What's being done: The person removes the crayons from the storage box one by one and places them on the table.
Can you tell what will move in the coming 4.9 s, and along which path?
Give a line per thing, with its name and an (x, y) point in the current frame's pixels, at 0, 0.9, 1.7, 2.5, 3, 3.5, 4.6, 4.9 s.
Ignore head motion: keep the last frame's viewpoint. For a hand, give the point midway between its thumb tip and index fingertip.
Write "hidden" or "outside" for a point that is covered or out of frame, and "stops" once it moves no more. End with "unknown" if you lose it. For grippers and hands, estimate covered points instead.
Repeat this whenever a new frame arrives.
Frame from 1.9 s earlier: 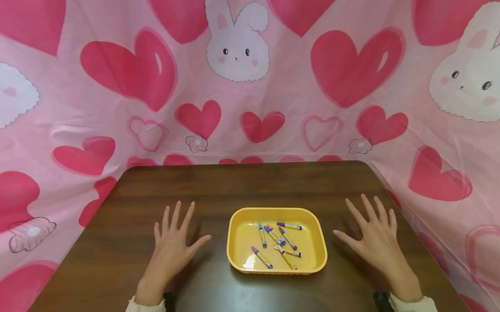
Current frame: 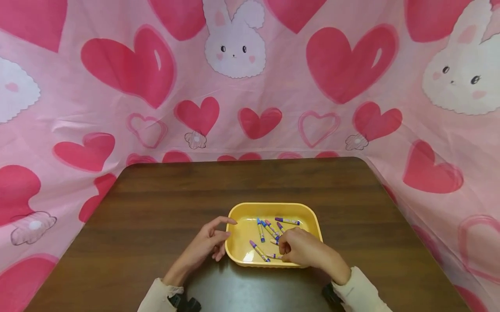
pale pink crayon: (279, 250) (282, 239) (310, 219) (332, 216) (329, 228) (329, 233) stops
right hand: (285, 259) (281, 248) (311, 223) (333, 220) (331, 231) (331, 238) (336, 235) (334, 230)

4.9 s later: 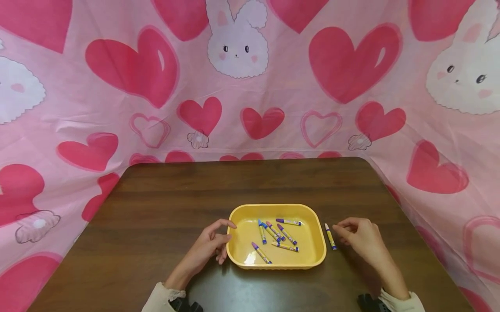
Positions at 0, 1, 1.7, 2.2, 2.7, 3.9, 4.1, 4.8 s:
peach crayon: (285, 247) (285, 247) (284, 246) (284, 241) (284, 240) (296, 232) (300, 229) (323, 217)
right hand: (337, 230) (292, 241) (288, 250) (284, 245) (282, 243) (296, 236) (301, 233) (325, 221)

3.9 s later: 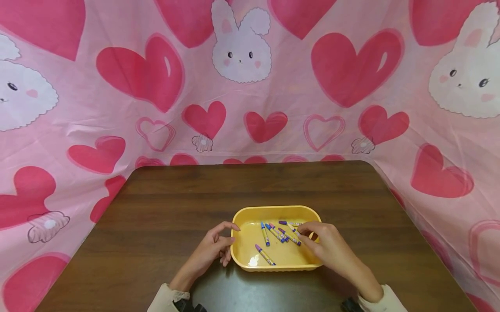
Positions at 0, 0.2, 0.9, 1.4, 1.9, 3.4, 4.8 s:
peach crayon: (298, 234) (303, 232) (326, 219) (340, 229) (340, 238) stops
right hand: (299, 238) (304, 235) (327, 224) (341, 231) (342, 240) (335, 229) (263, 260)

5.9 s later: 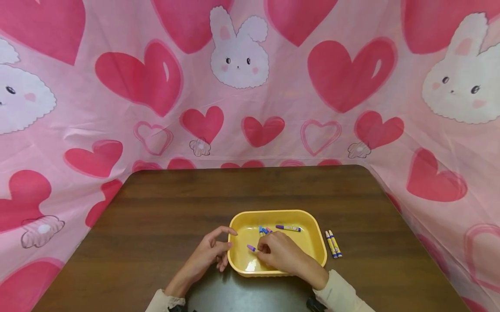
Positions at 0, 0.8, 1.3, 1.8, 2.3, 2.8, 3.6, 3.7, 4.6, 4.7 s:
light purple crayon: (259, 254) (258, 251) (261, 243) (276, 238) (288, 235) (306, 231) (336, 225) (338, 228) (338, 244) (338, 244)
right hand: (258, 257) (256, 254) (259, 249) (275, 243) (286, 239) (305, 232) (339, 226) (339, 228) (341, 247) (341, 247)

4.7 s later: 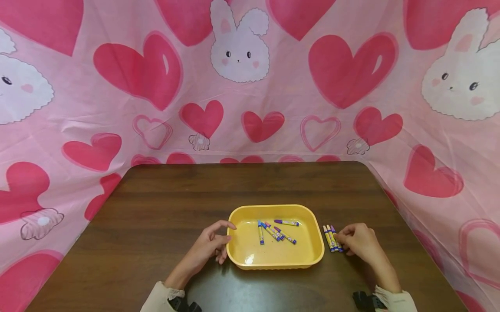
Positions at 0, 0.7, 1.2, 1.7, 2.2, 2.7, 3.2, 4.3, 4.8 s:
purple crayon: (285, 235) (285, 235) (285, 235) (285, 235) (285, 235) (285, 235) (285, 236) (286, 233) (284, 223)
right hand: (340, 241) (339, 239) (340, 231) (325, 223) (299, 222) (289, 232) (291, 242) (287, 238) (286, 227)

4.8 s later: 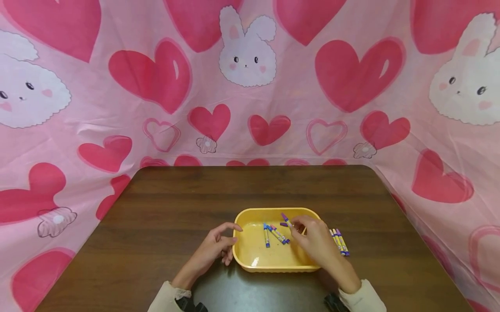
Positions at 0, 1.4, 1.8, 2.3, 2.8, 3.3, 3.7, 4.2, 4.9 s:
purple crayon: (291, 225) (344, 226) (346, 238) stops
right hand: (292, 230) (347, 229) (348, 241) (349, 243) (350, 244) (348, 239) (339, 228) (311, 221) (297, 231)

